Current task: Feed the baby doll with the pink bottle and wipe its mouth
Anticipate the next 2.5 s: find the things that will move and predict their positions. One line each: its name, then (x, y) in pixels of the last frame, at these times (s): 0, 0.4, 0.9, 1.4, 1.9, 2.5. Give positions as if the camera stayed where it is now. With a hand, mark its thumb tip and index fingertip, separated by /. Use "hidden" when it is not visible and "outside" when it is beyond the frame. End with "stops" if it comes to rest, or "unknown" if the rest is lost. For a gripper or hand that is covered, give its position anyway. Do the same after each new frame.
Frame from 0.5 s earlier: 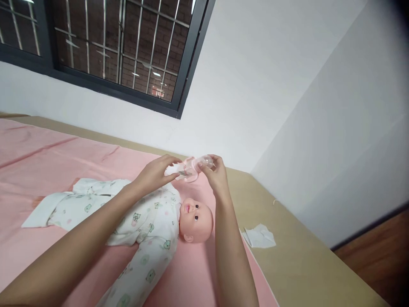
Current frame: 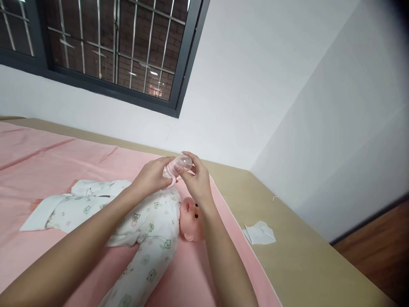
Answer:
pink baby bottle: (170, 171) (169, 171) (161, 161) (128, 164) (124, 166) (124, 168)
clear bottle cap: (183, 163) (183, 165) (196, 159) (210, 173) (205, 187) (204, 191)
left hand: (171, 177)/(178, 164) (168, 176)/(177, 163) (161, 168)/(167, 154) (132, 168)/(131, 156) (125, 172)/(125, 161) (129, 170)/(119, 161)
right hand: (175, 165)/(181, 153) (175, 167)/(181, 156) (189, 159)/(198, 150) (205, 174)/(208, 166) (202, 189)/(208, 181) (205, 184)/(209, 181)

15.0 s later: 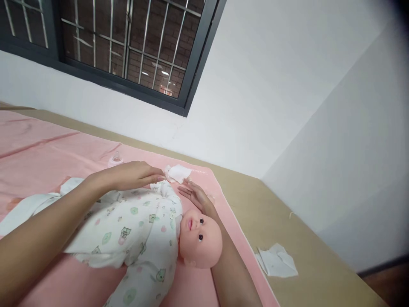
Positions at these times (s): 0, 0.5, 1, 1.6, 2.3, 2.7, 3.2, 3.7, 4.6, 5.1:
white wipe: (180, 173) (180, 175) (199, 191) (177, 189) (149, 201) (138, 200) (165, 225) (172, 238) (178, 224) (179, 223)
left hand: (166, 178)/(165, 184) (160, 177)/(161, 182) (156, 181)/(161, 179) (167, 187)/(175, 159) (163, 196)/(169, 193) (162, 191)/(171, 188) (184, 210)/(174, 208) (181, 223)/(171, 221) (178, 214)/(174, 218) (179, 210)/(176, 217)
right hand: (189, 183)/(185, 180) (196, 178)/(191, 177) (203, 178)/(211, 181) (188, 178)/(188, 175) (180, 187)/(181, 174) (195, 172)/(196, 165) (191, 190)/(193, 188) (191, 193)/(191, 192) stops

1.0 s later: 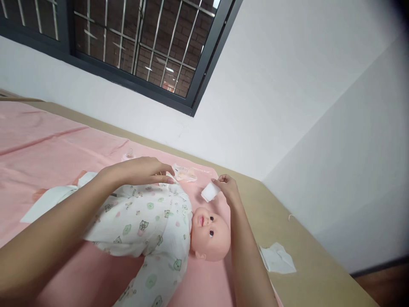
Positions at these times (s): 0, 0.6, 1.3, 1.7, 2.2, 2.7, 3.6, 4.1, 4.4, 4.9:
white wipe: (210, 191) (200, 190) (190, 201) (183, 200) (197, 221) (197, 233) (200, 221) (200, 220) (203, 227) (204, 228)
left hand: (173, 180)/(174, 178) (183, 186)/(189, 160) (185, 195)/(188, 193) (185, 191)/(190, 188) (201, 209)/(190, 206) (195, 220)/(186, 218) (191, 212)/(188, 215) (192, 208)/(190, 214) (198, 215)/(191, 216) (197, 219)/(189, 217)
right hand: (212, 178)/(218, 181) (202, 179)/(201, 176) (199, 187)/(199, 175) (209, 173)/(209, 167) (199, 189)/(200, 187) (197, 192)/(197, 191) stops

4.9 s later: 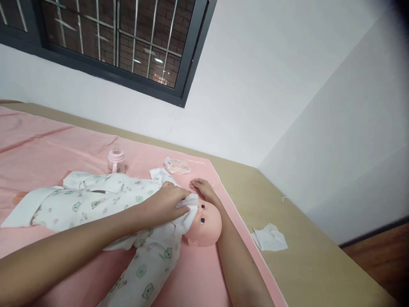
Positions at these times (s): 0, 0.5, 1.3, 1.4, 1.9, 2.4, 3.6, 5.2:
white wipe: (187, 213) (186, 211) (183, 219) (182, 218) (184, 212) (185, 210) (180, 184) (197, 177)
left hand: (187, 207)/(178, 206) (187, 200)/(178, 202) (185, 207)/(179, 210) (185, 204)/(179, 206) (184, 200)/(181, 207) (187, 196)/(186, 204) (181, 174)/(187, 175) (112, 159)/(115, 148)
right hand: (192, 183)/(191, 182) (192, 183)/(192, 182) (192, 183)/(192, 182) (192, 183)/(192, 182) (192, 183)/(191, 182) (192, 183)/(191, 182) (193, 167)/(186, 159) (202, 171)/(204, 168)

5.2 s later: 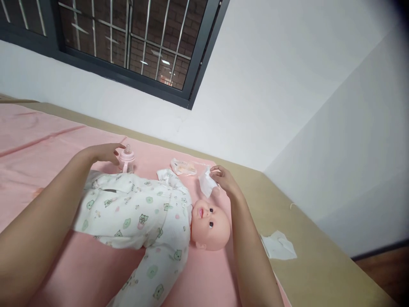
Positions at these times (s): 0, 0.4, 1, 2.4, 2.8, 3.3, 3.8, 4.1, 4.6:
pink baby bottle: (127, 160) (127, 160) (127, 160) (127, 155) (152, 152) (171, 175) (171, 179) (172, 179) (169, 182)
clear bottle cap: (216, 193) (216, 193) (216, 193) (216, 190) (224, 171) (204, 172) (195, 178) (196, 180) (193, 183)
white wipe: (207, 182) (202, 186) (185, 157) (185, 164) stops
left hand: (123, 160)/(125, 149) (125, 166)/(130, 159) (126, 167)/(130, 158) (129, 159)/(132, 148) (152, 158)/(156, 145) (168, 186)/(183, 165) (167, 191)/(186, 169) (167, 189)/(185, 173) (165, 191)/(187, 179)
right hand: (210, 175)/(211, 171) (210, 179)/(208, 174) (197, 161)/(195, 153) (215, 188)/(218, 182) (221, 171)/(226, 167) (200, 181)/(206, 161) (190, 187)/(195, 165) (191, 190)/(197, 171) (188, 196)/(196, 178)

